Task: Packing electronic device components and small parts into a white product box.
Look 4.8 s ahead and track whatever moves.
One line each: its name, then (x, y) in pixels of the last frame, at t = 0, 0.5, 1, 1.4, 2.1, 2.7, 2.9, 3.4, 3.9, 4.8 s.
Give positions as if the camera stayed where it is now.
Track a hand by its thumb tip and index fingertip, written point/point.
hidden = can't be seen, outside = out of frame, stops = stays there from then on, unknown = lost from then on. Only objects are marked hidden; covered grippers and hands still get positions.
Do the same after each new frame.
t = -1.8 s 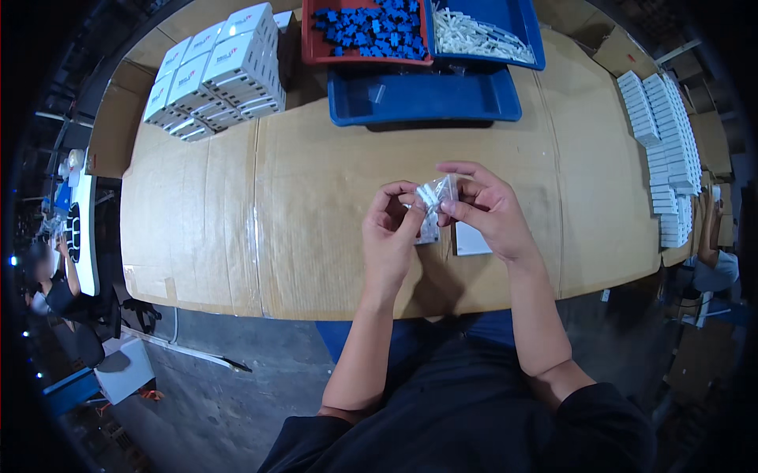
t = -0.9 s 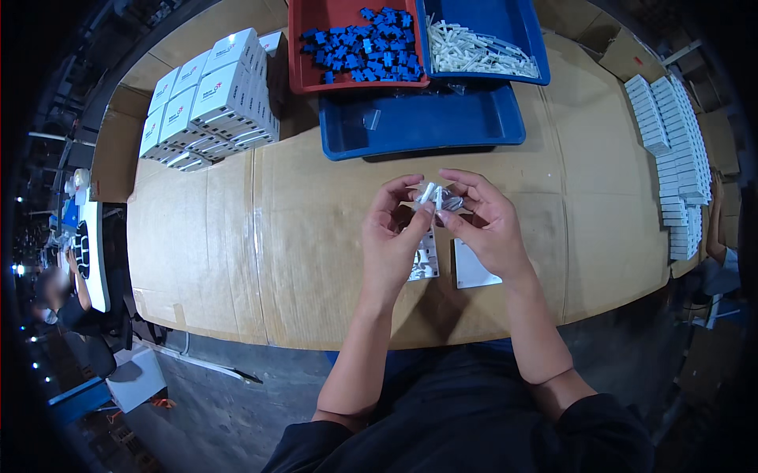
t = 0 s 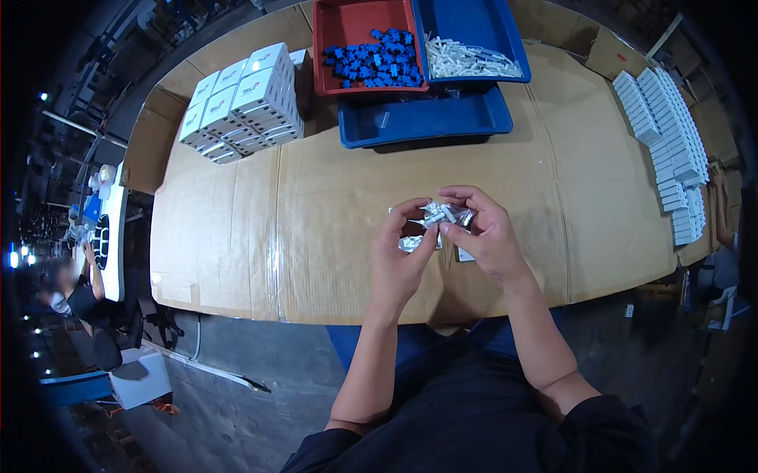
small clear bag of white parts: (444, 215) (447, 241) (436, 242) (416, 228) (415, 232) (417, 231) (416, 234) (411, 228) stops
small blue plastic connector: hidden hidden hidden hidden hidden hidden hidden hidden (379, 35) (461, 189)
left hand: (434, 228)/(426, 201) (435, 252)/(432, 229) (427, 248)/(425, 234) (403, 232)/(405, 219) (397, 256)/(401, 236) (396, 263)/(402, 236) (397, 266)/(403, 239) (402, 267)/(404, 242) (395, 272)/(405, 244) (404, 258)/(383, 209)
right hand: (446, 224)/(443, 193) (453, 249)/(449, 218) (452, 244)/(444, 223) (435, 225)/(428, 211) (433, 233)/(435, 230) (435, 238)/(437, 234) (436, 241)/(436, 237) (404, 54)/(394, 48) (383, 38)/(377, 30) (475, 190)/(466, 182)

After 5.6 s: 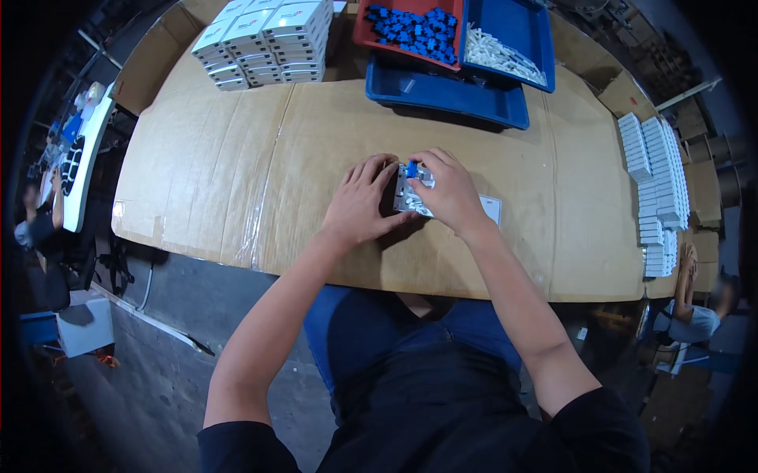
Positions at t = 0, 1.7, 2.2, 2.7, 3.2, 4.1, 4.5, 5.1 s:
small clear bag of white parts: (411, 196) (411, 196) (407, 196) (407, 209) (448, 238) (483, 250) (496, 255) (487, 260)
white square plastic box base: (413, 190) (413, 190) (409, 194) (409, 211) (451, 242) (485, 253) (498, 259) (488, 260)
white square lid with logo: (488, 210) (459, 233) (463, 233) (495, 213) (499, 211) (559, 227) (558, 250) (519, 253)
small blue plastic connector: (412, 170) (401, 168) (398, 172) (428, 193) (473, 242) (498, 266) (511, 270) (505, 268)
left hand: (409, 216)/(394, 161) (437, 225)/(388, 176) (416, 219)/(378, 175) (367, 221)/(369, 194) (394, 212)/(437, 205) (448, 213)/(501, 222) (462, 218)/(514, 224) (455, 218)/(499, 220)
right hand: (414, 181)/(416, 162) (468, 255)/(480, 217) (460, 264)/(467, 240) (518, 213)/(519, 225) (483, 225)/(496, 192) (568, 208)/(512, 175) (555, 242)/(499, 204) (504, 249)/(475, 217)

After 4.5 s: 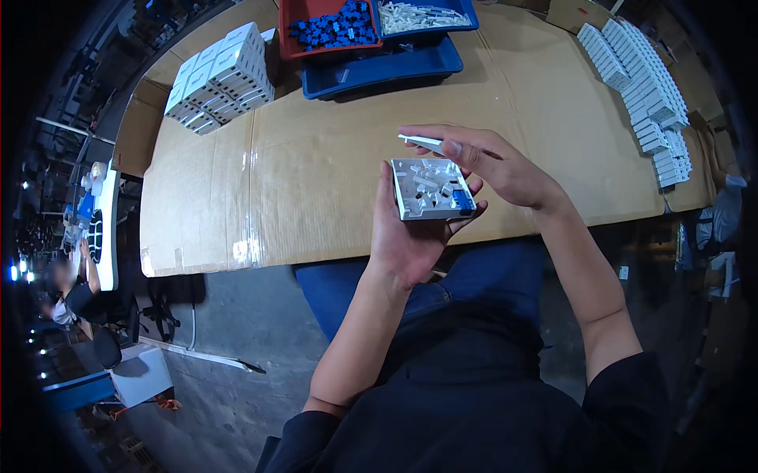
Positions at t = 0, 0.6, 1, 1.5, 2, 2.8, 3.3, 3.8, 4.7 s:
small clear bag of white parts: (429, 187) (430, 197) (426, 192) (423, 196) (414, 200) (426, 193) (427, 180) (427, 189) (439, 192)
white square plastic box base: (432, 189) (431, 195) (428, 193) (426, 197) (418, 202) (425, 192) (428, 183) (427, 189) (440, 195)
white square lid with logo: (436, 145) (421, 168) (410, 169) (402, 177) (401, 183) (424, 162) (419, 141) (415, 160) (426, 169)
left hand: (385, 163)/(445, 154) (385, 167)/(437, 157) (392, 166)/(437, 158) (395, 171)/(431, 165) (385, 179)/(422, 166) (376, 164)/(422, 161) (386, 161)/(431, 152) (385, 164)/(430, 157) (401, 166)/(438, 164)
right hand: (450, 144)/(407, 138) (425, 176)/(404, 160) (415, 175)/(401, 168) (405, 181)/(394, 178) (408, 185)/(389, 178) (439, 188)/(410, 146) (436, 144)/(407, 131) (425, 167)/(402, 152) (433, 175)/(413, 163)

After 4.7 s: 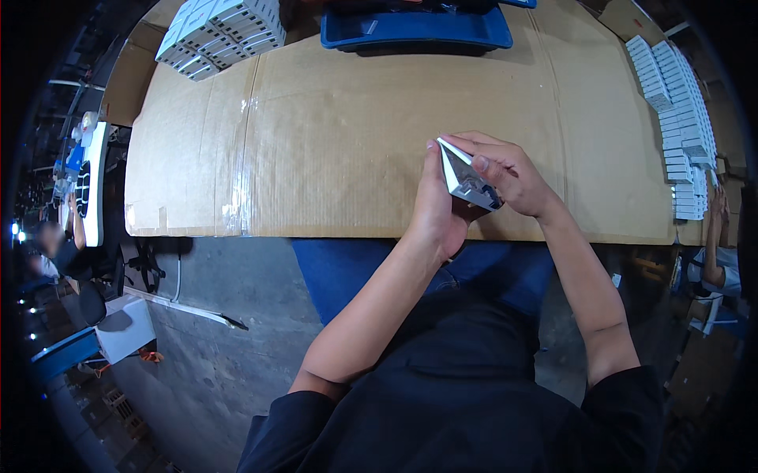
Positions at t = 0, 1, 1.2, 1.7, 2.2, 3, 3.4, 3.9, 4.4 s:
white square plastic box base: (467, 182) (457, 172) (460, 156) (483, 135) (469, 139) (448, 194) (444, 193) (449, 189) (448, 184)
white square lid with logo: (462, 154) (468, 171) (471, 161) (480, 143) (464, 158) (450, 212) (444, 210) (450, 205) (449, 199)
left hand: (430, 142)/(469, 146) (478, 178)/(467, 126) (480, 170)/(467, 121) (451, 159)/(443, 133) (448, 177)/(396, 99) (442, 223)/(440, 178) (441, 220)/(436, 174) (447, 213)/(441, 170) (446, 207)/(438, 167)
right hand: (471, 164)/(446, 143) (472, 184)/(487, 124) (469, 184)/(456, 162) (502, 153)/(503, 123) (476, 171)/(483, 122) (461, 223)/(464, 175) (460, 215)/(461, 172) (466, 208)/(467, 168) (466, 201)/(466, 164)

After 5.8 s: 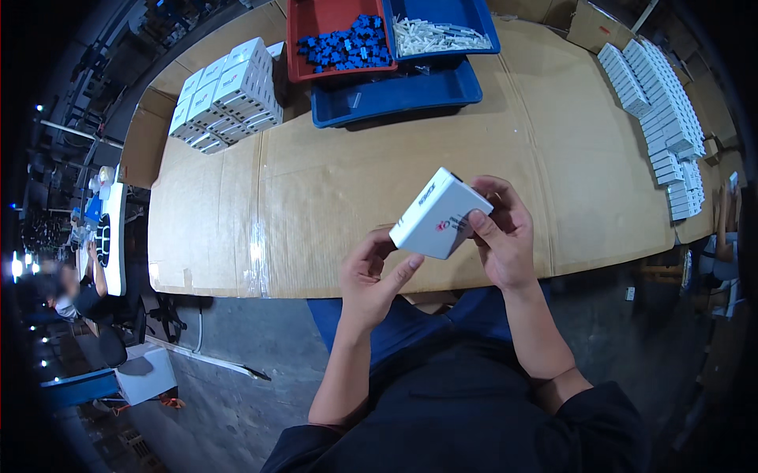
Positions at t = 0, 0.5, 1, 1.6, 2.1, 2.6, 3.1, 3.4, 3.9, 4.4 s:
white square plastic box base: (439, 212) (447, 232) (422, 229) (423, 226) (426, 240) (417, 229) (434, 237) (433, 230) (436, 245) (445, 228)
white square lid with logo: (447, 219) (446, 243) (425, 239) (423, 237) (428, 250) (422, 241) (435, 248) (434, 240) (432, 252) hidden
left hand: (417, 256)/(398, 223) (426, 256)/(411, 230) (416, 251)/(403, 228) (420, 249)/(403, 225) (416, 258)/(408, 242) (410, 254)/(398, 229) (423, 253)/(414, 233) (421, 238)/(412, 219) (420, 237)/(417, 219) (427, 255)/(431, 237)
right hand: (469, 219)/(470, 184) (448, 254)/(447, 227) (435, 244)/(439, 213) (433, 243)/(438, 222) (437, 254)/(435, 228) (438, 244)/(444, 211) (441, 250)/(442, 226) (448, 230)/(446, 211) (443, 246)/(444, 223) (477, 227)/(475, 193)

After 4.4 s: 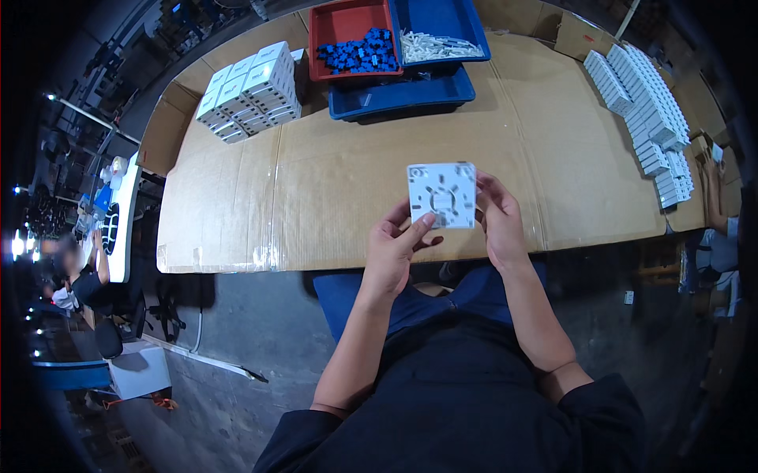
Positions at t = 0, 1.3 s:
white square plastic box base: (442, 195) (629, 187)
left hand: (426, 216)/(429, 204) (480, 239)/(479, 226)
right hand: (469, 192)/(467, 167) (618, 189)/(645, 186)

